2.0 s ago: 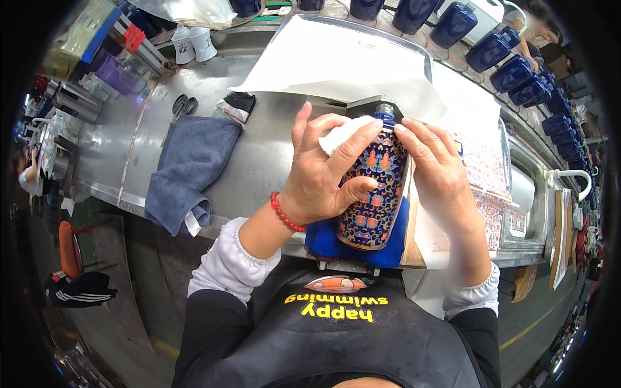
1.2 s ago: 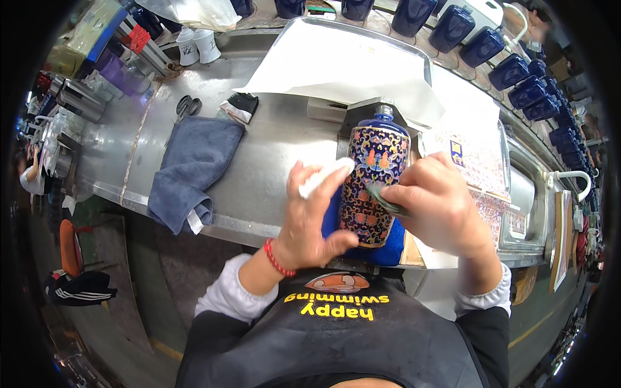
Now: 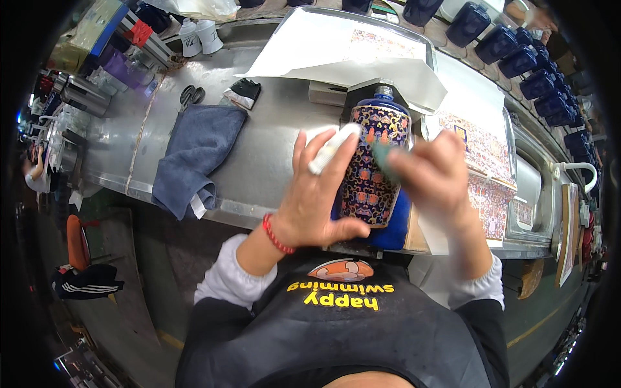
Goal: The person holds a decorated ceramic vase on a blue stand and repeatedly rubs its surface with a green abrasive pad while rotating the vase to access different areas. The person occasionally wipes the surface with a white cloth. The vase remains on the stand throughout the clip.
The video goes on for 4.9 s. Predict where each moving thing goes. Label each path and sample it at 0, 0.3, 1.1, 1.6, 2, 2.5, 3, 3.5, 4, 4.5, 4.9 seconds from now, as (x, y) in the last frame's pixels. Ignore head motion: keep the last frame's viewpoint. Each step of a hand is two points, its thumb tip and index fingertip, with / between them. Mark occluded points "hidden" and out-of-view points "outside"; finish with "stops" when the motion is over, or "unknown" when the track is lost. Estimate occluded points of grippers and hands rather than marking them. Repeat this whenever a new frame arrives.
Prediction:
flat green pad: (385, 160) (391, 135) (416, 167) (417, 168) (415, 168) (413, 168) (432, 150) (426, 169) (381, 231) (409, 199) (428, 190)
left hand: (372, 240)/(355, 137) (362, 221)/(344, 157) (380, 246)/(352, 150) (391, 242)/(365, 139) (390, 233)/(356, 126) (392, 228)/(382, 148) (395, 198)/(399, 128) (365, 228)/(398, 173) (365, 223)/(351, 156) (369, 222)/(361, 154) (363, 226)/(353, 150)
right hand: (400, 169)/(396, 155) (402, 144)/(394, 128) (417, 159)/(415, 154) (415, 155)/(414, 152) (415, 155)/(414, 151) (415, 157)/(414, 152) (427, 148)/(432, 138) (426, 163)/(427, 152) (393, 234)/(391, 223) (405, 209)/(408, 195) (423, 196)/(427, 185)

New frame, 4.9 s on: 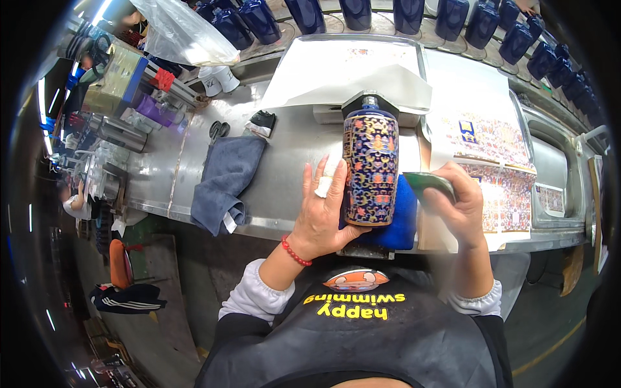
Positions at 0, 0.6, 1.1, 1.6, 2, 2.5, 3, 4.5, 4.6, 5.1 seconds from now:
flat green pad: (428, 186) (426, 185) (407, 183) (421, 214) (429, 209) (425, 209) (418, 210) (426, 209) stops
left hand: (374, 229)/(349, 159) (380, 232)/(344, 150) (379, 226)/(350, 152) (380, 225)/(348, 152) (356, 240)/(355, 214) (356, 242)/(353, 214) (354, 238)/(356, 215) (372, 225)/(354, 173) (373, 224)/(353, 171) (354, 237)/(357, 218)
right hand: (424, 192)/(426, 181) (424, 186)/(426, 183) (408, 194)/(406, 177) (415, 220)/(415, 204) (424, 212)/(427, 201) (420, 213)/(423, 202) (412, 214)/(415, 202) (423, 211)/(424, 203) stops

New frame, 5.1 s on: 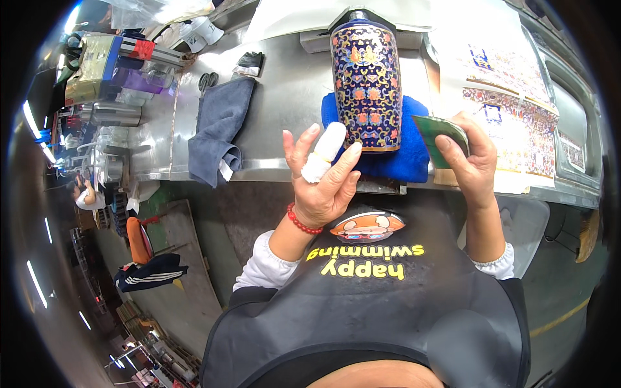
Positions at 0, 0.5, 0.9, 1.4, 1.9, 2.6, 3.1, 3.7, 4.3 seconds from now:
flat green pad: (440, 139) (421, 118) hidden hidden hidden hidden hidden hidden hidden
left hand: (358, 170)/(359, 147) (382, 175)/(342, 100) (387, 177)/(351, 102) unknown
right hand: (435, 139)/(438, 133) (420, 127)/(418, 102) (407, 142)/(382, 107) (406, 147)/(379, 115) (409, 144)/(380, 104) (416, 120)/(382, 76) (418, 121)/(386, 71) stops

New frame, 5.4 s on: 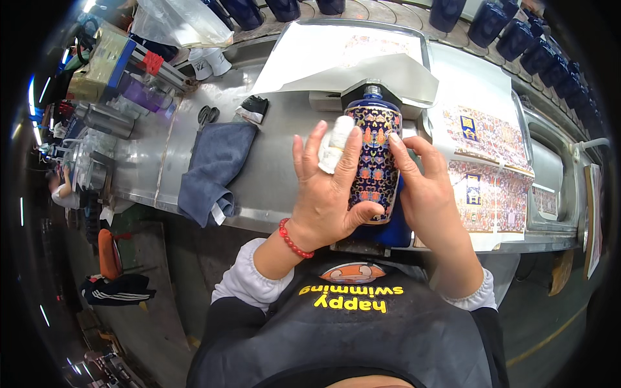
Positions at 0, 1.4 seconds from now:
left hand: (389, 220)/(361, 136) (366, 226)/(343, 166)
right hand: (408, 182)/(389, 141) (390, 177)/(379, 165)

